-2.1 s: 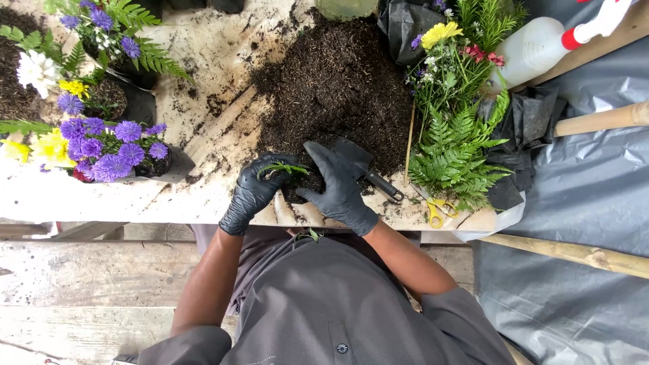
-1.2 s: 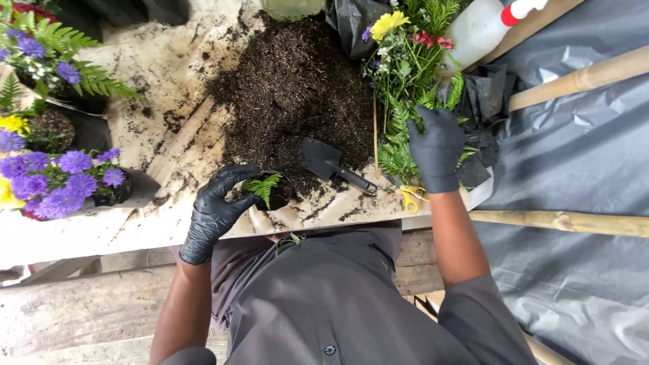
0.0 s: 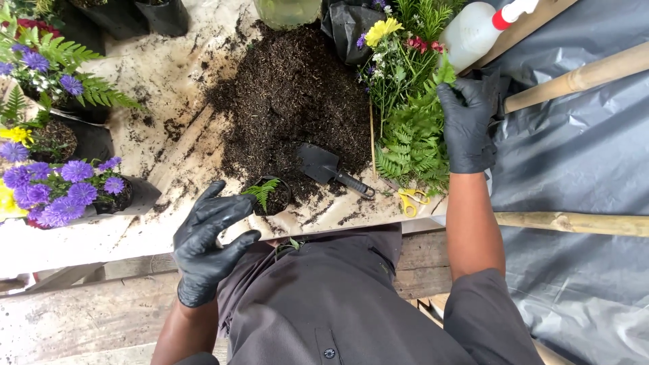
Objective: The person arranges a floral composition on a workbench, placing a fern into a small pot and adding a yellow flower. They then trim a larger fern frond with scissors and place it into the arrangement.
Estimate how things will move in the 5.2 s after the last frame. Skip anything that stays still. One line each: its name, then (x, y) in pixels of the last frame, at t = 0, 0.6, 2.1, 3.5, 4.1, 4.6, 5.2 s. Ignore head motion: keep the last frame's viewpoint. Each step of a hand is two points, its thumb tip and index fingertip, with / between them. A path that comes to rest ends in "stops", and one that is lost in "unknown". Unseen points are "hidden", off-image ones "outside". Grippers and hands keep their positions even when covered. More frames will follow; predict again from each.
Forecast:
large fern frond: (421, 122) (429, 119) (429, 124) (425, 113) (460, 73) (435, 113) (435, 113)
left hand: (259, 230)/(245, 212) (276, 231)/(266, 210) (322, 240)/(319, 230) (307, 231)/(306, 219) (347, 260)/(344, 242) (338, 244)/(341, 228) (334, 240)/(332, 234)
right hand: (440, 77)/(446, 77) (453, 109)/(458, 104) (422, 176)/(429, 176) (460, 132)/(467, 127) (457, 122)/(459, 120) (467, 161)/(463, 150) (417, 176)/(421, 171)

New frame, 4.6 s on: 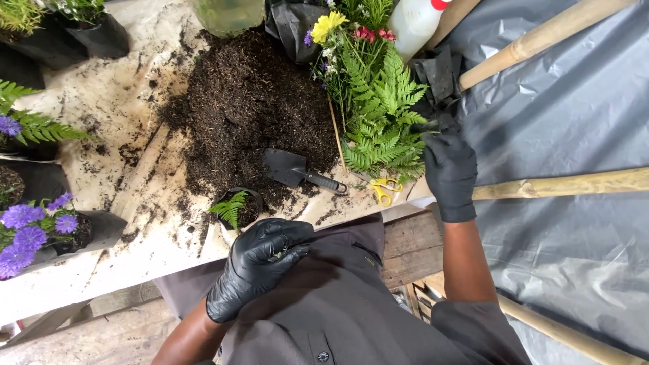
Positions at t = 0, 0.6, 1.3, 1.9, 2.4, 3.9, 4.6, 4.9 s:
large fern frond: (391, 99) (391, 99) (391, 99) (394, 102) (395, 103) (386, 111) (422, 114) (411, 81)
right hand: (428, 144)/(422, 135) (386, 165)/(389, 160) (426, 161)/(433, 159) (419, 126)/(420, 128) (425, 82)/(429, 88) (438, 156)/(440, 152) (478, 50)/(480, 54) (489, 10)/(492, 9)

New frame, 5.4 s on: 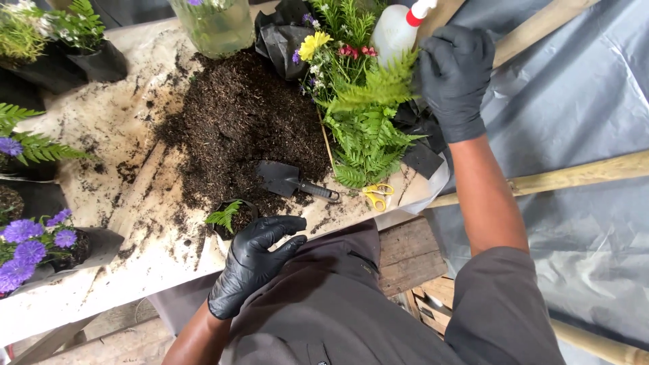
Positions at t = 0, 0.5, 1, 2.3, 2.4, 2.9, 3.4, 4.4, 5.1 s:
small fern sprig: (224, 216) (224, 216) (224, 216) (224, 216) (224, 216) (224, 216) (224, 216) (224, 216) (211, 202)
large fern frond: (378, 86) (370, 30) (363, 113) stops
slender fern sprig: hidden hidden hidden (372, 134) (350, 148) (300, 184) (302, 194) (272, 191) (237, 194)
left hand: (301, 238)/(302, 227) (305, 237)/(306, 225) (311, 236)/(309, 230) (320, 199)/(306, 169) (318, 197)/(297, 157) (317, 211)/(302, 190) (304, 218)/(300, 211) (224, 233)/(204, 224) (226, 206)/(218, 200)
right hand: (430, 47)/(429, 44) outside (398, 149)/(392, 132) (388, 118)/(390, 106) (364, 131)/(363, 120) (307, 165)/(307, 159) (289, 214)/(285, 183) (265, 201)/(264, 188) (226, 200)/(226, 189)

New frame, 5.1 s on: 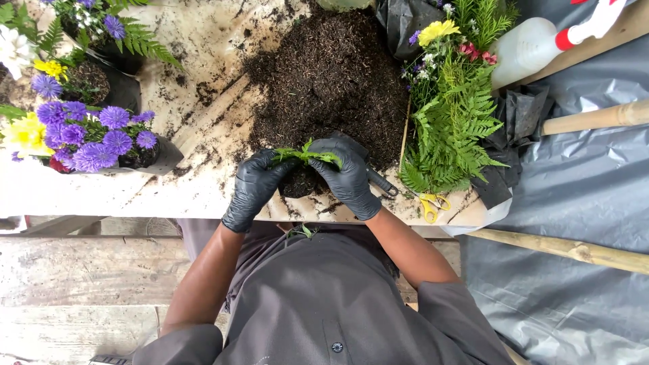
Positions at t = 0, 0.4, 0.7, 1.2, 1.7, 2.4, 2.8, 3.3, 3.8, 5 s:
left hand: (300, 162)/(294, 154) (300, 165)/(294, 156) (301, 165)/(295, 155) (298, 165)/(294, 156) (297, 166)/(293, 156) (294, 161)/(294, 156) (296, 163)/(293, 156) (309, 176)/(298, 154) stops
right hand: (305, 157)/(311, 147) (304, 159)/(307, 151) (304, 164)/(308, 152) (304, 164)/(311, 160) (307, 168)/(309, 161) (300, 167)/(302, 145) (302, 165)/(303, 155) (301, 163)/(305, 155) stops

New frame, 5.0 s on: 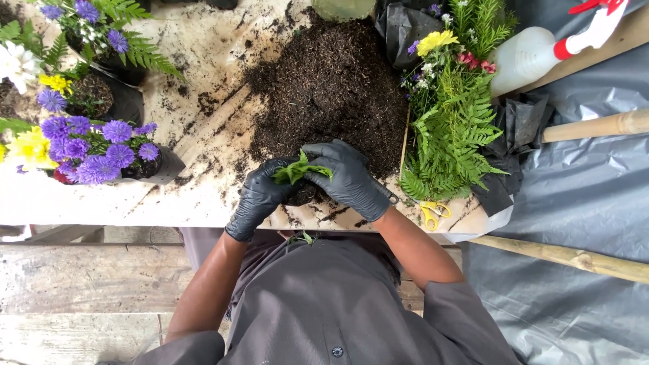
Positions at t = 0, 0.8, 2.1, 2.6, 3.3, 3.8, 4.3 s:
slender fern sprig: (312, 168) (319, 168) (304, 173) (302, 173) (317, 166) (328, 170) (307, 166)
right hand: (304, 176)/(310, 169) (304, 178)/(309, 145) (310, 181)/(308, 172) (302, 176)/(306, 167) (310, 183)/(313, 149) (319, 183)/(320, 158) (336, 192)/(318, 189)

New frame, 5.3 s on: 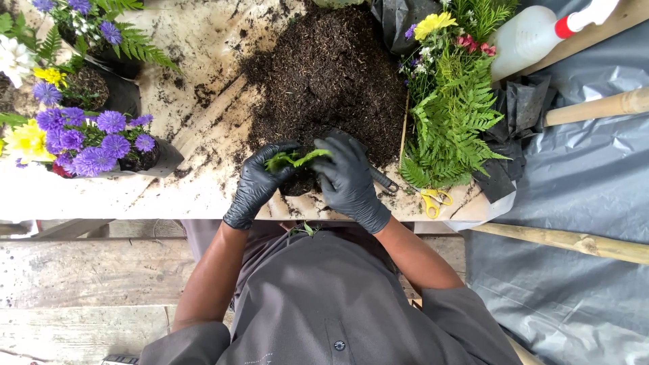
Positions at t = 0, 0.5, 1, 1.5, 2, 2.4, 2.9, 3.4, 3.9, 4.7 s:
small black pot of soil: (297, 180) (297, 180) (297, 180) (297, 180) (297, 180) (297, 180) (297, 180) (293, 182) (294, 179) (283, 174)
slender fern sprig: (312, 155) (307, 157) (298, 159) (305, 159) (302, 159) (313, 166) (317, 166) (317, 166) (317, 166) (307, 152)
left hand: (303, 166)/(297, 145) (302, 173)/(290, 151) (300, 170)/(289, 154) (297, 171)/(285, 155) (296, 169)/(290, 152) (294, 174)/(281, 146) (285, 191)/(272, 153) (297, 183)/(282, 154) (299, 180)/(283, 152) (284, 183)/(266, 158)
right hand: (321, 173)/(314, 167) (300, 164)/(300, 156) (300, 163)/(305, 161) (298, 161)/(296, 151) (299, 164)/(297, 152) (300, 172)/(304, 136) (328, 176)/(332, 145) (319, 196)/(307, 187) (321, 191)/(311, 175) (294, 178)/(298, 164)

